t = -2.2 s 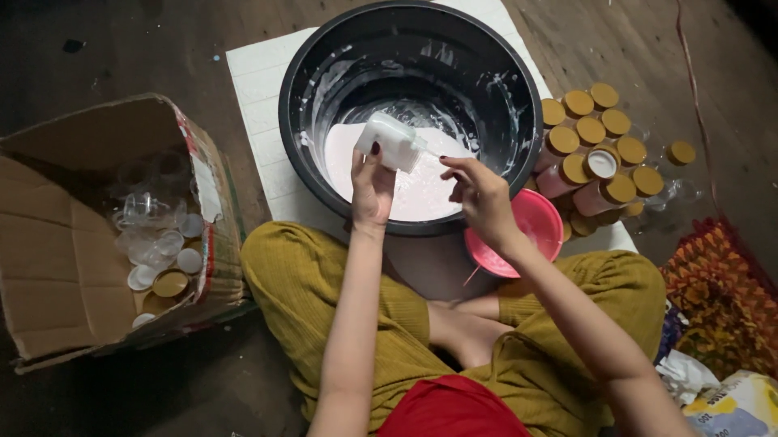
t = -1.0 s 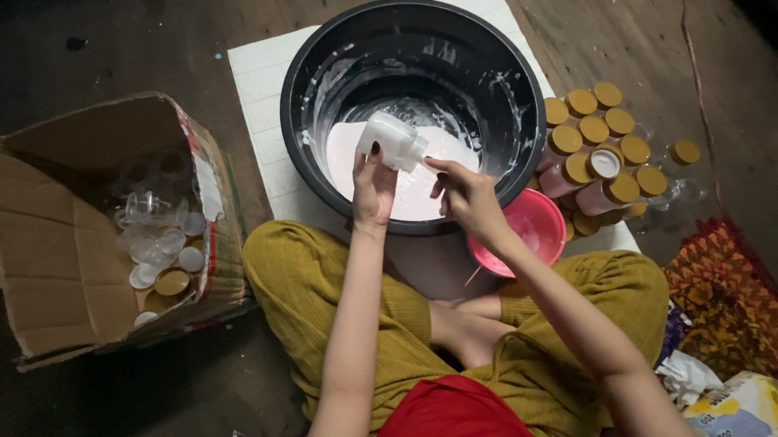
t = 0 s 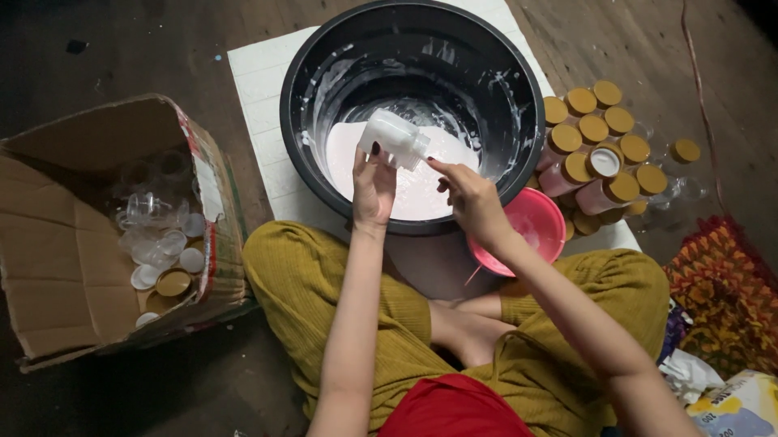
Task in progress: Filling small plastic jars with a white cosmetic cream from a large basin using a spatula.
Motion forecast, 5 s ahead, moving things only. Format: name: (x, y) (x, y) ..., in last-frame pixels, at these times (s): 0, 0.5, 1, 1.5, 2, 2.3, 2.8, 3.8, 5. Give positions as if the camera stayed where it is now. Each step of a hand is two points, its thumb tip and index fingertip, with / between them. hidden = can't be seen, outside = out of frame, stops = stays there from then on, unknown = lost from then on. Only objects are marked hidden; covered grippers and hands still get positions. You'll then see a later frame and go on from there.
right hand: (454, 183)/(427, 158) (465, 170)/(433, 151) (452, 176)/(435, 157) (466, 175)/(431, 148) (454, 173)/(438, 161) (463, 175)/(439, 149) (446, 175)/(429, 158) (451, 173)/(435, 157) (456, 170)/(436, 147)

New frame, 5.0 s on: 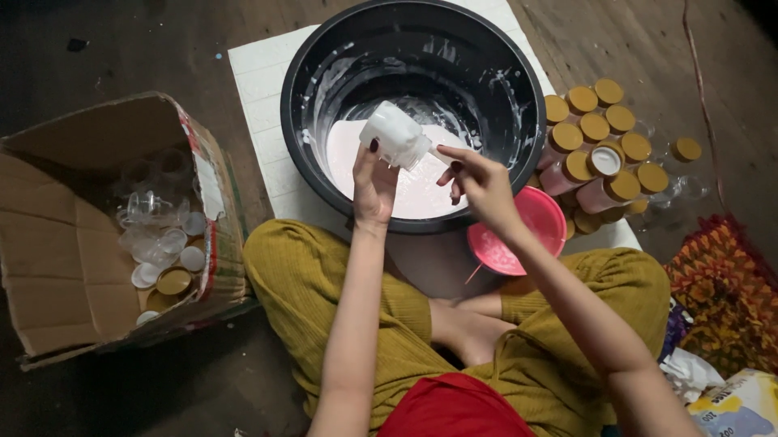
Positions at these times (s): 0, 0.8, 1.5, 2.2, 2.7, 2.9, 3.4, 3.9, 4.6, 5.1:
small clear plastic jar: (395, 136) (391, 140) (389, 138) (391, 138) (393, 139) (392, 139) (380, 137) (374, 137) (378, 136) (383, 139)
green-tipped spatula with translucent handle: (430, 151) (421, 148) (427, 151) (428, 170) (425, 152) (427, 165) (441, 177) (461, 190) (458, 180) (433, 151)
left hand: (376, 145)/(376, 127) (380, 142)/(374, 132) (381, 143)/(372, 130) (382, 143)/(372, 127) (386, 143)/(375, 129) (385, 142)/(374, 127) (369, 140)/(361, 130) (362, 137)/(356, 130) (364, 137)/(362, 130) (370, 138)/(371, 132)
right hand: (459, 170)/(440, 146) (467, 182)/(428, 151) (466, 186)/(438, 152) (449, 182)/(439, 166) (462, 177)/(436, 157) (448, 175)/(435, 160) (465, 186)/(454, 172) (485, 212)/(471, 196) (490, 200)/(476, 192) (477, 170)/(451, 160)

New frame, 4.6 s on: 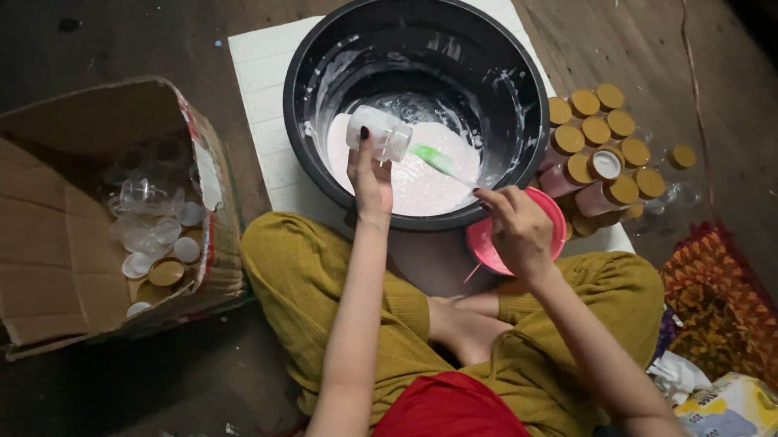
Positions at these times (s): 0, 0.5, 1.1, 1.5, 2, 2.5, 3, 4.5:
small clear plastic jar: (379, 134) (384, 136) (366, 125) (366, 122) (400, 125) (395, 124) (390, 126) (386, 127)
green-tipped spatula with translucent handle: (459, 178) (436, 149) (451, 170) (463, 199) (467, 150) (456, 179) (471, 200) (483, 173)
left hand: (366, 133)/(363, 127) (372, 135)/(372, 129) (354, 124)/(349, 118) (355, 121)/(350, 113) (405, 128)/(378, 104) (399, 127)/(371, 105) (383, 127)/(367, 114) (375, 128)/(368, 118)
right hand: (491, 200)/(478, 191) (479, 169)/(454, 158) (484, 184)/(470, 173) (489, 220)/(473, 206) (499, 179)/(475, 159) (500, 206)/(470, 185) (497, 221)/(478, 200) (507, 190)/(500, 192)

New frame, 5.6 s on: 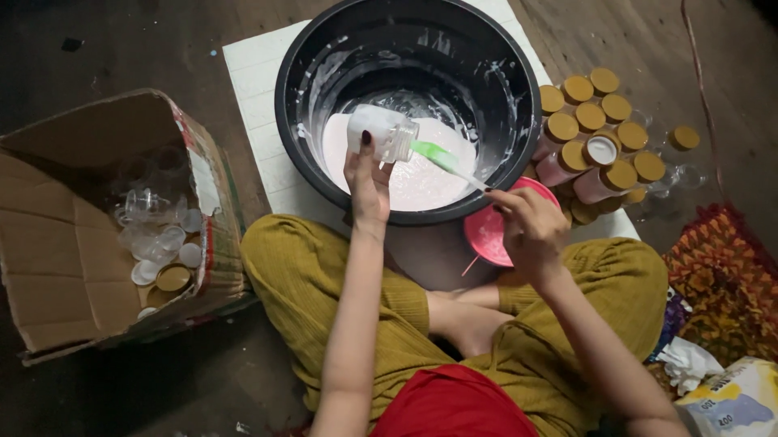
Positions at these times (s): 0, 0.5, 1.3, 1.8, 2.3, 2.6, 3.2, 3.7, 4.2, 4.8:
small clear plastic jar: (383, 134) (404, 150) (404, 151) (398, 161) (408, 155) (416, 153) (402, 163) (410, 151) (406, 167) (412, 166)
green-tipped spatula with translucent handle: (464, 177) (437, 171) (438, 176) (431, 178) (431, 179) (452, 180) (433, 194) (450, 173) (436, 195) (447, 182)
left hand: (368, 137)/(367, 126) (384, 145)/(393, 126) (399, 153)/(390, 133) (380, 154)/(397, 137) (394, 156)/(392, 140) (404, 156)/(399, 136) (396, 157)/(397, 138) (397, 160)/(391, 139) (399, 160)/(399, 141) (387, 160)/(396, 130)
right hand: (504, 198)/(488, 193) (467, 192)/(448, 178) (467, 185)/(449, 178) (451, 198)/(440, 184) (461, 191)/(449, 188) (468, 187)/(456, 178) (456, 203)/(442, 191) (461, 189)/(458, 174) (457, 202)/(445, 193) (460, 196)/(456, 181)

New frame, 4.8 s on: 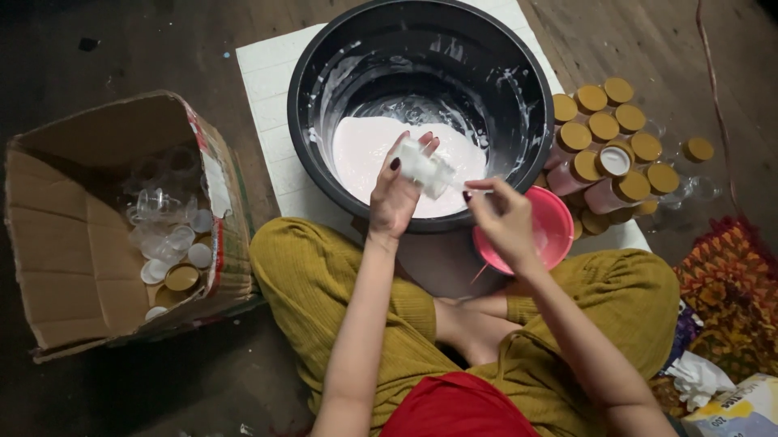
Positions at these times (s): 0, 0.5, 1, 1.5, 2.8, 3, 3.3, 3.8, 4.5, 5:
small clear plastic jar: (422, 166) (418, 170) (426, 157) (404, 168) (419, 158) (425, 151) (413, 163) (425, 159) (419, 163) (430, 162)
green-tipped spatula with translucent handle: (456, 183) (444, 196) (460, 180) (430, 196) (442, 182) (453, 181) (445, 192) (447, 180) (447, 192) (451, 186)
left hand: (397, 160)/(407, 131) (410, 168)/(404, 145) (413, 162)/(407, 132) (395, 163)/(395, 149) (411, 162)/(402, 142) (416, 158)/(407, 134) (405, 162)/(401, 132) (418, 167)/(407, 140) (404, 159)/(411, 132) (417, 167)/(413, 136)
right hand: (469, 197)/(465, 182) (466, 198)/(458, 200) (470, 188)/(467, 179) (452, 199)/(445, 201) (465, 195)/(454, 190) (473, 187)/(459, 183) (458, 200)/(450, 190) (471, 193)/(467, 193) (462, 201)/(455, 190) (474, 196)/(463, 192)

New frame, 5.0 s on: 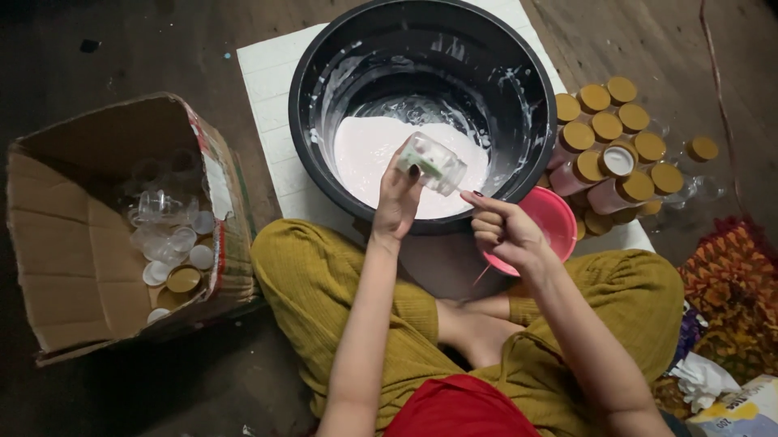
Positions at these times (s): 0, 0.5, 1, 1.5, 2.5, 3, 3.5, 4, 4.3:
small clear plastic jar: (432, 164) (415, 167) (418, 173) (383, 142) (394, 146) (398, 147) (402, 149) (391, 147) (391, 145)
green-tipped spatula with translucent handle: (452, 187) (444, 192) (441, 198) (473, 208) (476, 207) (450, 179) (446, 193) (458, 193) (482, 194)
left hand: (418, 168)/(414, 137) (408, 166)/(414, 136) (409, 167)/(417, 144) (351, 138)/(372, 128) (380, 143)/(385, 132) (388, 141)/(396, 131) (388, 145)/(389, 130) (377, 144)/(381, 129) (372, 140)/(381, 127)
right hand: (476, 197)/(465, 193) (463, 205)/(454, 195) (460, 211)/(474, 218) (501, 231)/(490, 215) (500, 232)/(487, 217) (488, 200)/(462, 188) (481, 210)/(463, 193) (482, 218)/(489, 218) (506, 218)/(498, 198)

